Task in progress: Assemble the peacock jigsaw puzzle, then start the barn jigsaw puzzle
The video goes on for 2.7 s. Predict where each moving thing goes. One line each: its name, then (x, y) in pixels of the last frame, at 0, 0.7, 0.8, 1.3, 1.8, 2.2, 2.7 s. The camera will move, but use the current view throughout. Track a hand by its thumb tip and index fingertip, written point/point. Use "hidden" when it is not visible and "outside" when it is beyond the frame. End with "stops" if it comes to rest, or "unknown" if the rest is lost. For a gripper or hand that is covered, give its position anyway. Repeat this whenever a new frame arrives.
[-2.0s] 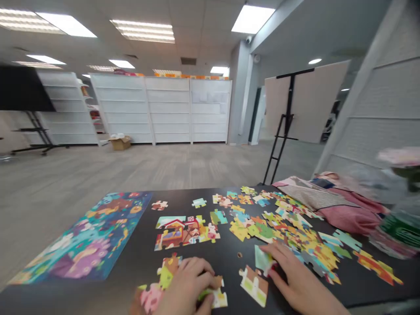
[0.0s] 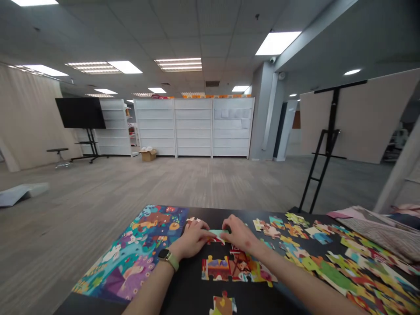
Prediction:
red barn roof puzzle piece: (207, 234) (214, 237) (214, 237) (216, 237) (216, 237) (217, 236) (212, 237)
barn and farmer puzzle section: (235, 267) (235, 266) (235, 267) (227, 268) (229, 266) (234, 265) (238, 265)
mint sky and roof edge puzzle piece: (222, 234) (230, 237) stops
left hand: (207, 239)/(218, 237) (213, 241)/(224, 241) (213, 241)/(224, 241) (215, 241)/(227, 242) (214, 240)/(227, 241) (229, 266)/(229, 240) (237, 269)/(240, 262)
right hand: (225, 232)/(225, 232) (250, 279)/(243, 247) (250, 281)/(243, 247) (241, 283)/(235, 252) (242, 276)/(235, 253) (249, 245)/(243, 238) (254, 282)/(248, 269)

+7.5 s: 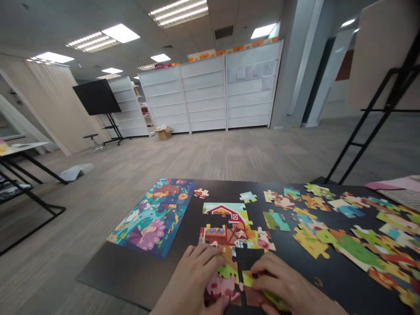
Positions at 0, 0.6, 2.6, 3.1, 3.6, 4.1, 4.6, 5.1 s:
pink pig puzzle section: (222, 278) (220, 274) hidden hidden hidden hidden hidden (207, 297)
grass and fence puzzle section: (262, 289) (250, 288) hidden hidden hidden hidden hidden hidden
light blue sky puzzle piece: (247, 197) (247, 197) (247, 197) (247, 197) (248, 198) (254, 210) (250, 213) (250, 213)
left hand: (226, 302)/(228, 273) (232, 306)/(247, 295) unknown
right hand: (270, 300)/(253, 302) (264, 307)/(243, 299) unknown

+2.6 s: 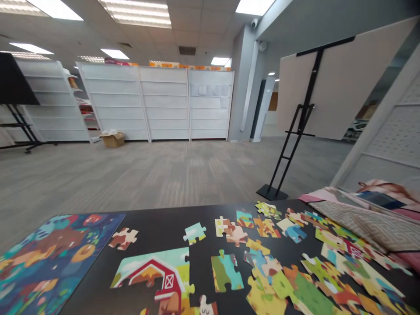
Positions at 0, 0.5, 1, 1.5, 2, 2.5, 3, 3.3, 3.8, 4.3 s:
white fence puzzle piece: (221, 227) (221, 227) (221, 227) (221, 227) (221, 227) (221, 230) (201, 266) outside outside hidden
light blue sky puzzle piece: (194, 233) (194, 233) (192, 234) (198, 254) (190, 264) stops

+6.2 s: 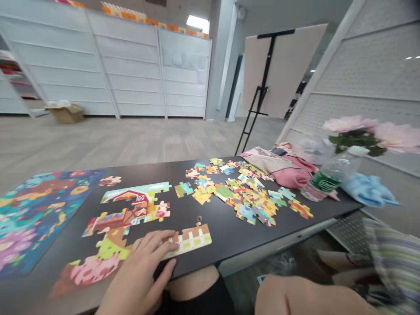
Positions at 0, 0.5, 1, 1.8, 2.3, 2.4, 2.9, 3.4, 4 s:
lime green and white puzzle piece: hidden hidden hidden (181, 188) (188, 192) (185, 195) stops
green and teal puzzle piece: (184, 189) (184, 189) (184, 189) hidden hidden hidden (199, 181) (196, 182) (193, 184)
left hand: (171, 260)/(181, 247) (174, 262)/(181, 245) (174, 261)/(181, 247) (157, 215)/(160, 189) (152, 215)/(156, 190) (152, 215)/(156, 191) (147, 213)/(155, 190) (135, 189)/(144, 180) (128, 183)/(136, 177)

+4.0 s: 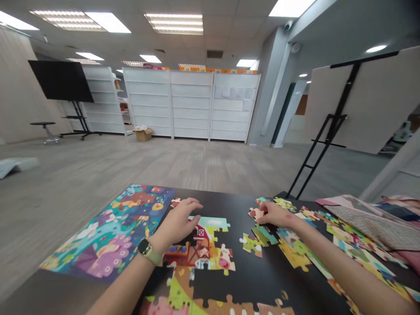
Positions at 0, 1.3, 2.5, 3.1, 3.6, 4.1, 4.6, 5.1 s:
brown spotted cow puzzle piece: (257, 214) (225, 289) (252, 283) (250, 270) (250, 271) (249, 285) (249, 289) (252, 289)
left hand: (198, 216)/(204, 210) (212, 242)/(219, 237) (212, 241)/(219, 239) (212, 242)/(219, 241) (212, 243)/(219, 241) (212, 242)/(219, 240) (212, 243)/(219, 241) (214, 244)/(221, 244)
right hand: (257, 219)/(258, 213) (246, 302)/(232, 288) (258, 284)/(239, 265) (254, 262)/(242, 252) (252, 270)/(248, 256) (253, 282)/(244, 271) (261, 283)/(254, 279) (266, 249)/(257, 252)

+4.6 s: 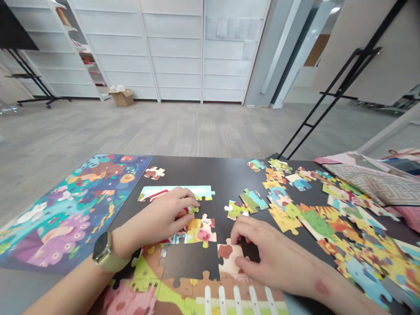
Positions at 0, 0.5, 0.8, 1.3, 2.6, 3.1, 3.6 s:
green and teal puzzle piece: (253, 200) (253, 200) (253, 200) (263, 206) (254, 204) stops
yellow-green patterned puzzle piece: hidden hidden hidden hidden (305, 215) (277, 204) (277, 201)
right hand: (246, 254)/(238, 251) (257, 216)/(245, 220) (292, 195)/(274, 184) (261, 219)/(256, 201) (296, 203)/(288, 189) (281, 194)/(272, 183) (274, 209)/(267, 193)

